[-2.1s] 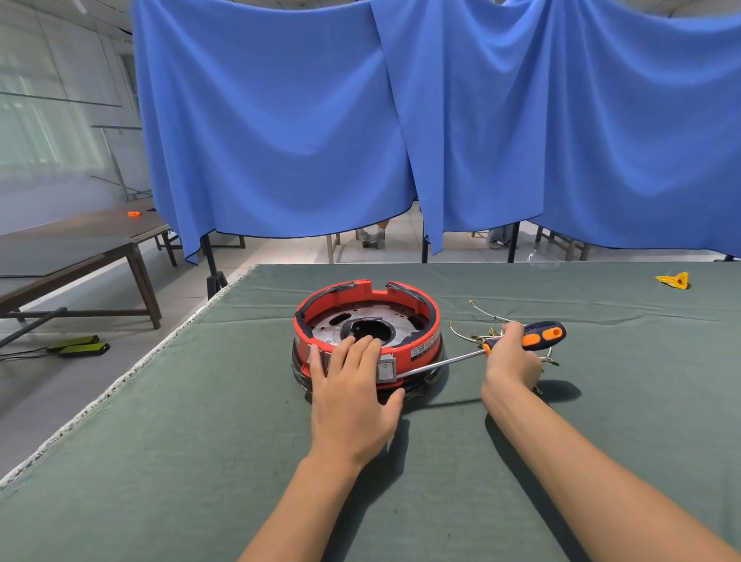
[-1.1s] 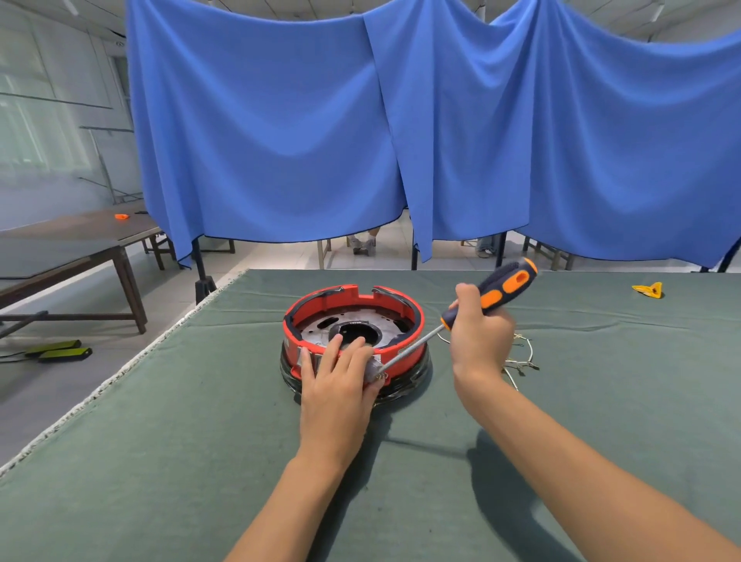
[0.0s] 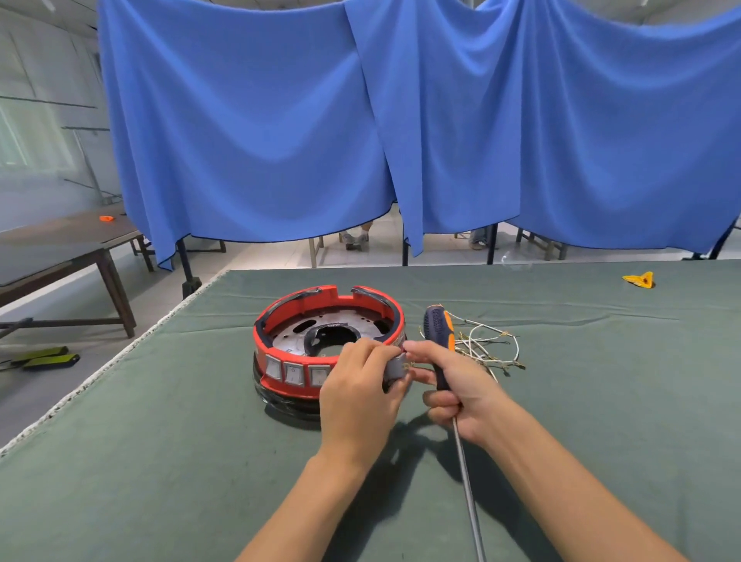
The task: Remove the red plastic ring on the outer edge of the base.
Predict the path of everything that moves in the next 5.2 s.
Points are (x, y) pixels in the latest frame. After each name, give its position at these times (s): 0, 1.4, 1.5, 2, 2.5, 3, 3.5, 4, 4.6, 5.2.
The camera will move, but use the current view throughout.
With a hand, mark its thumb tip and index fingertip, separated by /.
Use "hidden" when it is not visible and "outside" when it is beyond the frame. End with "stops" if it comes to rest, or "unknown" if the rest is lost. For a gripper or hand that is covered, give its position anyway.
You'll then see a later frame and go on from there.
navy and orange screwdriver: (448, 394) (474, 343) (463, 339) (428, 293) (386, 275) (368, 250) (357, 224) (365, 229) (359, 224) (313, 256)
small gray switch block: (395, 369) (430, 348) stops
left hand: (406, 379)/(396, 358) (332, 377)/(322, 347) (330, 378)/(318, 345) (343, 377)/(335, 346) (347, 379)/(337, 339) (348, 376)/(337, 343) (351, 373)/(338, 344) (349, 371)/(335, 339) (349, 369)/(328, 338) (349, 369)/(328, 342)
right hand: (399, 347)/(407, 358) (456, 308)/(454, 327) (456, 299)/(447, 328) (427, 247)/(429, 290) (380, 231)/(396, 278) (355, 212)/(388, 243) (346, 190)/(364, 211) (351, 192)/(372, 213) (348, 187)/(379, 212) (298, 218)/(323, 242)

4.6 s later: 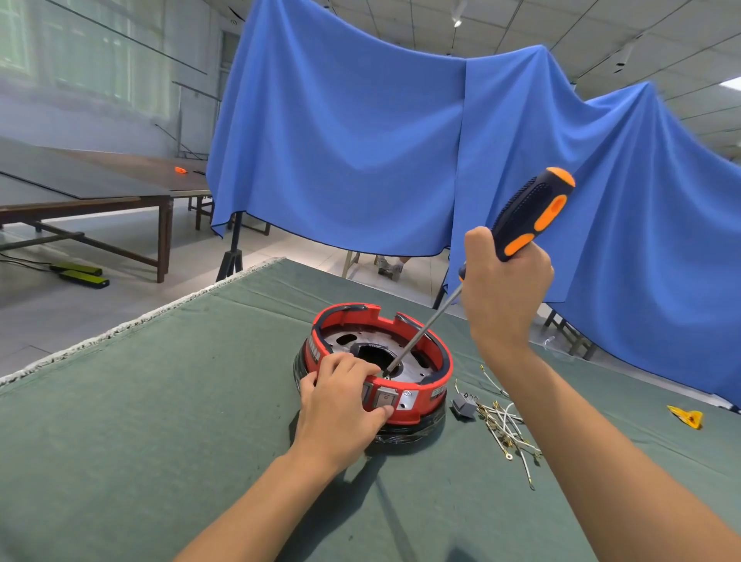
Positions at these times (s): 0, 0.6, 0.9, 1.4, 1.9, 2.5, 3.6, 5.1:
navy and orange screwdriver: (472, 273) (415, 285) (391, 272) (401, 272) (539, 338) (548, 419) (500, 398) (525, 411)
left hand: (394, 400)/(382, 362) (394, 399)/(381, 365) (394, 395)/(382, 371) (399, 395)/(384, 369) (396, 392)/(393, 369) (398, 392)/(398, 373) (384, 381)/(397, 369) (387, 383)/(398, 369)
right hand: (474, 237)/(498, 269) (414, 247)/(431, 276) (384, 238)/(404, 260) (389, 238)/(406, 261) (558, 304)/(542, 328) (578, 403)/(548, 412) (511, 384)/(500, 393) (542, 394)/(526, 405)

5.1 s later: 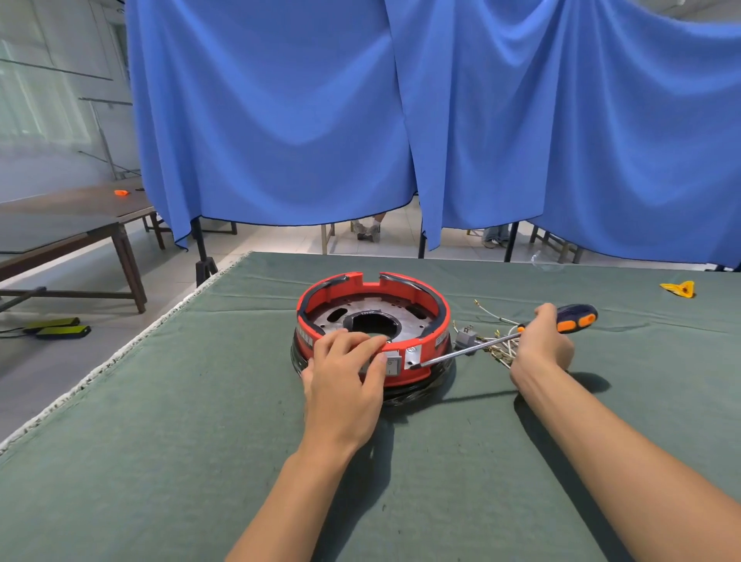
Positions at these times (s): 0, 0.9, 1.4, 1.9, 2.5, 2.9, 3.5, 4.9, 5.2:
navy and orange screwdriver: (527, 331) (538, 354) (535, 358) (498, 345) (516, 350) (526, 341) (540, 336) (491, 369) (550, 387)
round base with red plastic ring: (373, 333) (374, 336) (373, 336) (375, 334) (375, 337) (373, 333) (372, 334) (361, 344) (367, 346)
small gray switch block: (390, 364) (390, 364) (390, 364) (390, 364) (390, 364) (400, 359) (404, 358) (421, 352) (502, 366)
left hand: (382, 348)/(388, 330) (385, 356)/(385, 329) (390, 391)/(385, 333) (390, 390)/(389, 335) (394, 383)/(393, 329) (407, 369)/(390, 326) (407, 378)/(402, 337) (438, 365)/(411, 337) (379, 370)/(368, 335)
right hand: (539, 310)/(526, 326) (562, 337)/(538, 347) (563, 340)/(535, 348) (519, 324)/(495, 339) (536, 329)/(515, 341) (547, 318)/(529, 330) (554, 307)/(544, 330) (423, 344)/(433, 350) (495, 366)/(510, 363)

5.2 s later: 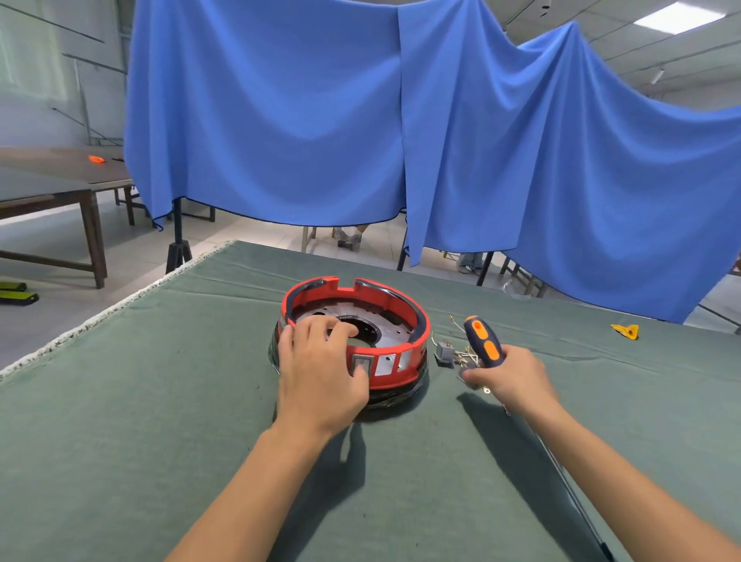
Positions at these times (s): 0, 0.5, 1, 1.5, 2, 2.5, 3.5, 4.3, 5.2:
navy and orange screwdriver: (509, 400) (500, 375) (484, 304) (433, 252) (445, 263) (448, 261) (427, 258) (401, 222) (413, 240)
left hand: (359, 366)/(353, 332) (364, 364)/(360, 336) (370, 379)/(369, 339) (374, 376)/(372, 338) (374, 373)/(366, 339) (372, 372)/(365, 337) (377, 371)/(368, 342) (379, 373)/(369, 341) (380, 373)/(365, 335)
right hand: (464, 376)/(477, 374) (470, 350)/(485, 369) (471, 242)/(498, 301) (435, 207)/(460, 247) (450, 214)/(480, 254) (452, 214)/(466, 254) (425, 209)/(455, 238) (392, 186)/(408, 206) (415, 198)/(423, 236)

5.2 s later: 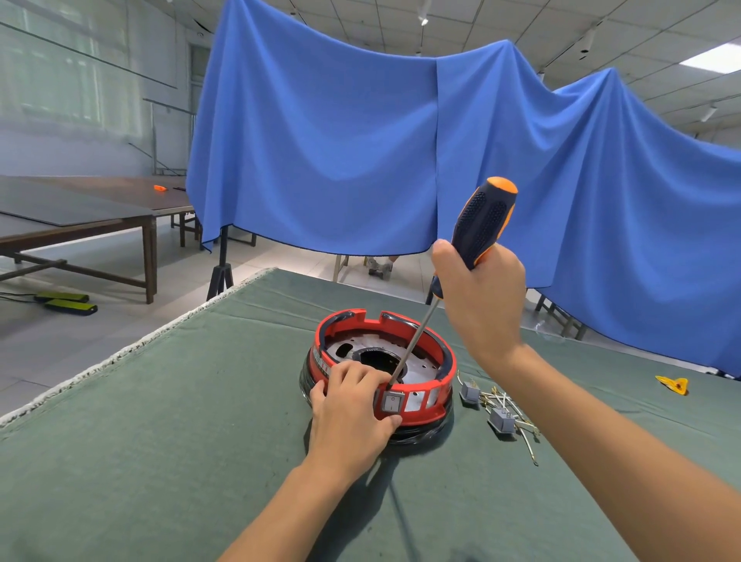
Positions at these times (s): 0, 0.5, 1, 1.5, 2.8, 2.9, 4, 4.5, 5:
navy and orange screwdriver: (440, 285) (406, 266) (404, 268) (526, 320) (531, 423) (528, 417) (498, 375) (544, 410) (535, 422)
round base with red plastic ring: (380, 372) (381, 372) (379, 370) (382, 374) (387, 372) (387, 371) (399, 372) stops
left hand: (403, 409)/(391, 370) (403, 410)/(391, 372) (402, 407)/(388, 371) (397, 410)/(392, 373) (401, 428)/(392, 382) (400, 429)/(392, 383) (406, 437)/(401, 389) (408, 432)/(399, 385) (408, 431)/(401, 385)
right hand: (443, 248)/(449, 282) (398, 227)/(412, 252) (393, 231)/(410, 247) (542, 287)/(525, 308) (561, 412)/(538, 415) (556, 406)/(534, 409) (512, 354)/(496, 365) (570, 394)/(549, 402) (559, 411)/(540, 415)

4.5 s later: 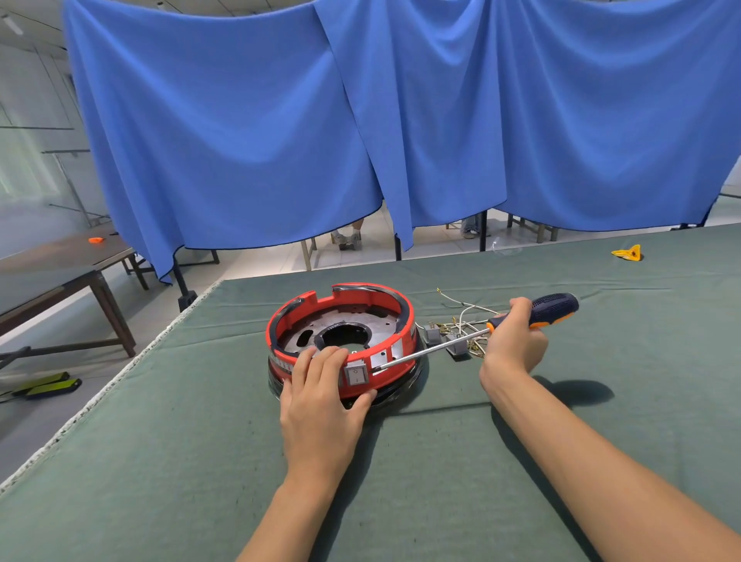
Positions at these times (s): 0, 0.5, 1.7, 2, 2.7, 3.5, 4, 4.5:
navy and orange screwdriver: (496, 327) (492, 340) (473, 311) (473, 337) (463, 354) (502, 382) (485, 372) (467, 345)
small gray switch block: (355, 373) (355, 373) (359, 375) (360, 375) (379, 368) (453, 344) (430, 353) (430, 353)
left hand: (372, 396)/(349, 355) (371, 395)/(350, 354) (373, 394)/(352, 353) (373, 394)/(349, 349) (396, 371)/(373, 340) (362, 374)/(356, 343) (338, 367)/(333, 345) (335, 384)/(333, 344)
right hand: (515, 303)/(497, 317) (511, 321)/(494, 332) (488, 281)/(471, 301) (493, 309)/(473, 328) (444, 317)/(452, 335) (450, 350)/(463, 349) (442, 334)/(457, 351) (432, 289)/(441, 327)

